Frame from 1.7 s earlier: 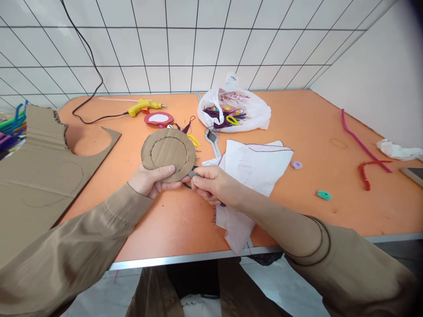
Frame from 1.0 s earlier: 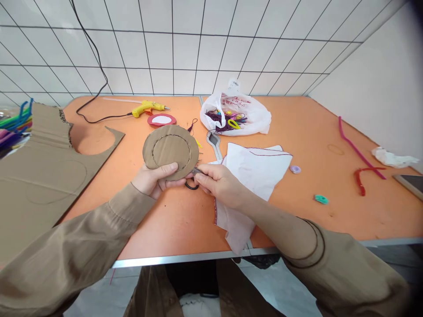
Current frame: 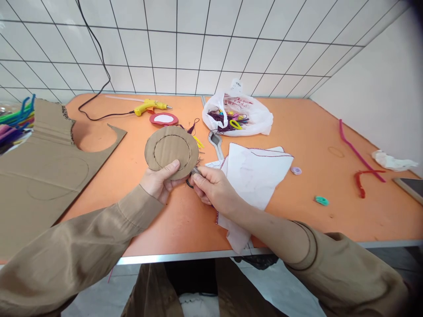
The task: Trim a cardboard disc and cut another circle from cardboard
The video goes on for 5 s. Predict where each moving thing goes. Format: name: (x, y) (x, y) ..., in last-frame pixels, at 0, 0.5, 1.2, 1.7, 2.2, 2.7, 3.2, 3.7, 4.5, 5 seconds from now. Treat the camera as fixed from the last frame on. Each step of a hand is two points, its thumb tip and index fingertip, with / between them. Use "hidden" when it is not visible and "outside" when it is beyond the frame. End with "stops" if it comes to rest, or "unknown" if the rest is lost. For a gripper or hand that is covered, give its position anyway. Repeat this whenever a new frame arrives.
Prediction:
left hand: (181, 161)/(181, 151) (184, 159)/(185, 155) (180, 156)/(185, 151) (177, 156)/(177, 141) (177, 154)/(178, 139) (181, 157)/(181, 145) (182, 158)/(184, 147) (182, 159)/(183, 145) (184, 164)/(184, 150) (183, 161)/(185, 152)
right hand: (191, 175)/(194, 185) (191, 171)/(195, 182) (190, 174)/(196, 183) (191, 177)/(193, 186) (193, 175)/(196, 185) (195, 173)/(199, 185) (197, 175)/(201, 187) (196, 175)/(198, 185) (198, 179)/(207, 190) (198, 181)/(206, 190)

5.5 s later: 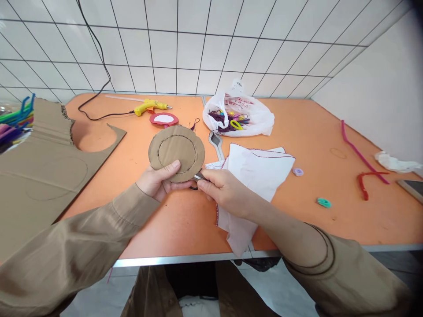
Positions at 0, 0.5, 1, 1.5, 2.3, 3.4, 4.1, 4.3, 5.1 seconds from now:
left hand: (184, 162)/(187, 153) (177, 156)/(182, 158) (179, 156)/(183, 154) (180, 158)/(181, 153) (177, 152)/(183, 146) (183, 161)/(185, 153) (185, 165)/(185, 152) (184, 166)/(184, 151) (177, 159)/(187, 159)

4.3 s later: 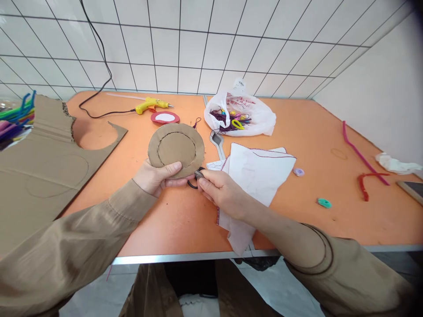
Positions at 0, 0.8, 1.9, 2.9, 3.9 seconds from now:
round cardboard disc: (176, 151) (176, 154) (171, 152) (164, 143) (173, 152)
purple-handled thread snips: (199, 175) (200, 175) (203, 181) (203, 186) (199, 189)
left hand: (186, 164)/(185, 150) (178, 157)/(188, 158) (164, 152)/(181, 154) (160, 147)/(173, 140) (169, 154)/(187, 155)
right hand: (197, 179)/(201, 189) (194, 181)/(204, 189) (192, 188)/(201, 189) (192, 192)/(193, 191) (190, 202)/(205, 197)

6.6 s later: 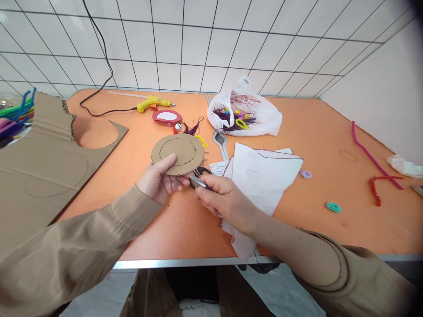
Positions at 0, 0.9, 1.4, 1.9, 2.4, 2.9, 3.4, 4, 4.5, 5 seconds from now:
round cardboard disc: (178, 154) (175, 147) (175, 149) (177, 149) (177, 152) (181, 142) (179, 149) (180, 152) (187, 157) (179, 152)
purple-handled thread snips: (199, 183) (200, 178) (200, 177) (201, 179) (200, 179) (201, 173) (201, 175) (201, 176) (209, 182) (200, 175)
left hand: (177, 156)/(190, 160) (184, 157)/(187, 158) (181, 155)/(187, 156) (188, 160)/(189, 161) (188, 163)/(188, 162) (184, 154)/(188, 158) (188, 158)/(188, 161) (190, 160)/(190, 162) (197, 167)/(196, 171) (189, 158)/(187, 160)
right hand: (193, 189)/(204, 198) (195, 185)/(201, 190) (194, 185)/(201, 189) (194, 184)/(197, 188) (192, 185)/(199, 189) (197, 177)/(200, 189) (199, 179)/(204, 193) (199, 179)/(207, 192) (205, 186)/(216, 198) (195, 179)/(202, 191)

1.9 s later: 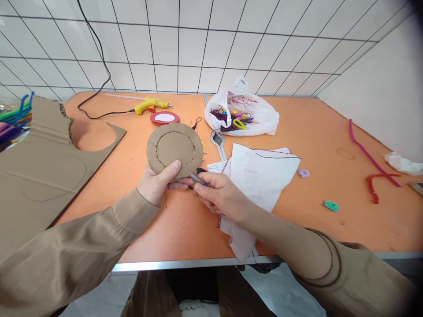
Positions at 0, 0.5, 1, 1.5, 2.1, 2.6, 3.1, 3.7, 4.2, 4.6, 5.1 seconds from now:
round cardboard disc: (174, 151) (174, 154) (178, 144) (175, 150) (177, 154) (184, 159) (176, 154) (175, 153) (179, 155) (181, 158) (177, 156)
left hand: (185, 162)/(186, 163) (185, 164)/(185, 163) (181, 155)/(185, 160) (184, 160)/(185, 163) (187, 162)/(187, 163) (194, 168)/(193, 172) (186, 160)/(184, 162) (186, 160)/(180, 167) (189, 163)/(180, 172) (188, 165)/(182, 172) (186, 161)/(180, 171)
right hand: (191, 186)/(195, 189) (189, 186)/(196, 190) (194, 178)/(197, 190) (196, 181)/(202, 194) (197, 180)/(204, 193) (202, 187)/(213, 199) (192, 181)/(199, 192) (191, 181)/(196, 193) (192, 186)/(200, 198) (193, 188)/(201, 201) (188, 185)/(192, 198)

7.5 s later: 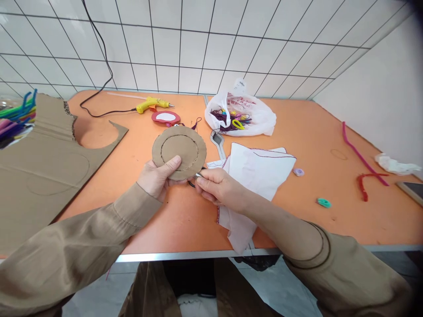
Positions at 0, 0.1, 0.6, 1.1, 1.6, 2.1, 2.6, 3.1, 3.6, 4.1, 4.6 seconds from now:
round cardboard disc: (179, 152) (179, 153) (165, 142) (181, 154) (189, 161) (188, 163) (187, 165) (165, 155) (185, 188) stops
purple-handled thread snips: (199, 175) (199, 175) (209, 165) (226, 160) (228, 159) (227, 160) (225, 159) (228, 154) (216, 163) stops
left hand: (184, 157)/(184, 155) (184, 156)/(184, 154) (166, 145)/(169, 138) (184, 155)/(185, 148) (184, 154)/(189, 158) (182, 153)/(188, 156) (185, 156)/(188, 156) (163, 142)/(165, 142) (156, 118)/(156, 113) unknown
right hand: (193, 180)/(202, 192) (193, 179)/(201, 190) (197, 167)/(203, 175) (209, 158)/(208, 154) (207, 161)/(215, 164) (206, 161)/(214, 163) (206, 161)/(214, 164) (212, 154)/(210, 154) (202, 171)/(203, 170) stops

